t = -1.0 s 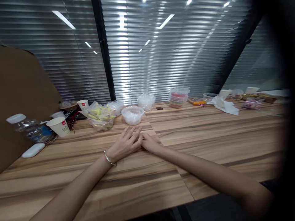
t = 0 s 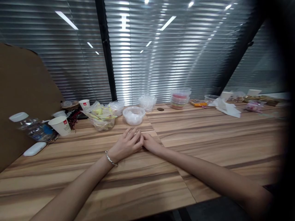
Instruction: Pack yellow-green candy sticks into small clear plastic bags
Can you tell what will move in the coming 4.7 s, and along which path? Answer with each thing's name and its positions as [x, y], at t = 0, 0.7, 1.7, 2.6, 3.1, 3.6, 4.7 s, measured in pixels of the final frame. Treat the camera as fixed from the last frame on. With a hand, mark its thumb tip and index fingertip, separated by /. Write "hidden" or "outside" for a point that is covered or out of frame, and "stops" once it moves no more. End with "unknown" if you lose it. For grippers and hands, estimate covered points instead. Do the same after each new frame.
pale yellow-green candy stick: hidden hidden hidden [204, 123] hidden hidden [145, 128]
small clear plastic bag: hidden hidden hidden [138, 135] [134, 134] [134, 133] [130, 134]
left hand: [140, 145]/[143, 138] [138, 144]/[142, 139] [141, 146]/[140, 143] [137, 140]/[136, 136] [136, 138]/[135, 129] [136, 137]/[136, 127] [135, 136]/[130, 126]
right hand: [139, 141]/[133, 141] [139, 140]/[134, 142] [139, 141]/[132, 142] [144, 131]/[139, 127] unknown

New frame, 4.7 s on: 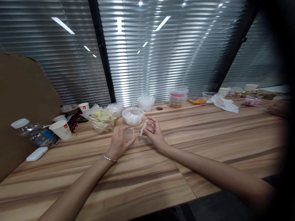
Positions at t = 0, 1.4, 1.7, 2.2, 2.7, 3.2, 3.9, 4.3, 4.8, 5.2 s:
pale yellow-green candy stick: [143, 128] [143, 128] [138, 132] [134, 136] [133, 140] [132, 142] [130, 142] stops
small clear plastic bag: [130, 134] [134, 141] [135, 141] [134, 141] [133, 142] [133, 142] stops
left hand: [135, 136]/[130, 127] [130, 130]/[139, 133] [130, 130]/[140, 133] [131, 131]/[139, 134] [131, 130]/[140, 133] [131, 131]/[138, 134] stops
right hand: [145, 129]/[149, 119] [148, 125]/[150, 124] [144, 129]/[145, 128] [142, 130]/[141, 131] [146, 126]/[139, 132] [138, 138]/[135, 136] [138, 138]/[137, 137] [138, 139]/[138, 136] [138, 139]/[138, 138] [139, 138]/[138, 138]

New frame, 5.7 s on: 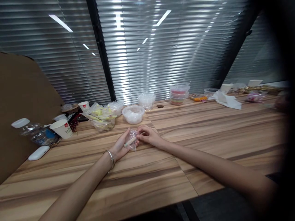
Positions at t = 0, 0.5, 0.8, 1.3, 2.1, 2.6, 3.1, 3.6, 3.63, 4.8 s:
pale yellow-green candy stick: [130, 142] [131, 142] [131, 143] [137, 139] [140, 136] [139, 137] [139, 137] [139, 139] [139, 139] [142, 140]
small clear plastic bag: [131, 140] [132, 141] [132, 141] [137, 137] [138, 134] [138, 136] [139, 136] [139, 138] [139, 138] [141, 138]
left hand: [131, 129]/[138, 133] [132, 129]/[139, 134] [132, 129]/[139, 134] [132, 129]/[138, 129] [132, 130]/[133, 128] [135, 134]/[136, 127] [137, 136]/[136, 127] [137, 136]/[137, 128] [137, 136]/[137, 128] [135, 135]/[137, 134]
right hand: [138, 136]/[138, 135] [139, 137]/[139, 138] [139, 136]/[139, 138] [141, 130]/[139, 129] [142, 129]/[139, 127] [141, 130]/[139, 128] [141, 131]/[139, 129] [140, 131]/[140, 132] stops

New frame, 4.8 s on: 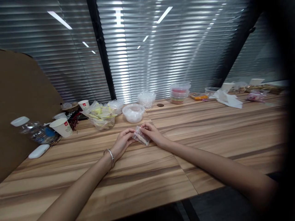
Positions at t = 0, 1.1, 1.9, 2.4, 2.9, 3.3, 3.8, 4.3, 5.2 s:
pale yellow-green candy stick: [142, 139] [140, 130] [141, 131] [141, 133] [142, 137] [143, 139] [142, 139] [137, 126] [136, 127]
small clear plastic bag: [141, 136] [140, 133] [141, 133] [141, 134] [142, 134] [142, 135] [141, 135] [136, 129] [135, 129]
left hand: [135, 134]/[137, 132] [131, 130]/[131, 128] [136, 133]/[136, 129] [138, 136]/[137, 131] [137, 135]/[137, 134] [136, 135]/[138, 136] [136, 135]/[137, 135] [130, 128]/[130, 129] [132, 130]/[131, 128]

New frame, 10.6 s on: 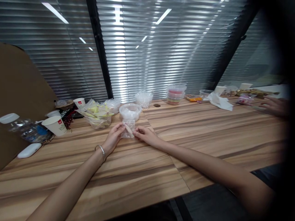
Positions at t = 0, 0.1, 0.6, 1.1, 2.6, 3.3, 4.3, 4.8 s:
pale yellow-green candy stick: [129, 130] [127, 132] [130, 135] [128, 139] [130, 128] [138, 126] [132, 128] [131, 129]
small clear plastic bag: [129, 130] [128, 130] [131, 134] [130, 136] [129, 127] [131, 128] stops
left hand: [126, 127]/[127, 125] [125, 127]/[125, 125] [128, 130]/[130, 127] [130, 132]/[131, 131] [126, 130]/[125, 121] [127, 131]/[124, 120] [128, 131]/[126, 122] [126, 128]/[127, 122]
right hand: [135, 132]/[136, 135] [138, 127]/[135, 129] [138, 128]/[135, 126] [136, 134]/[134, 130] [140, 126]/[140, 126] stops

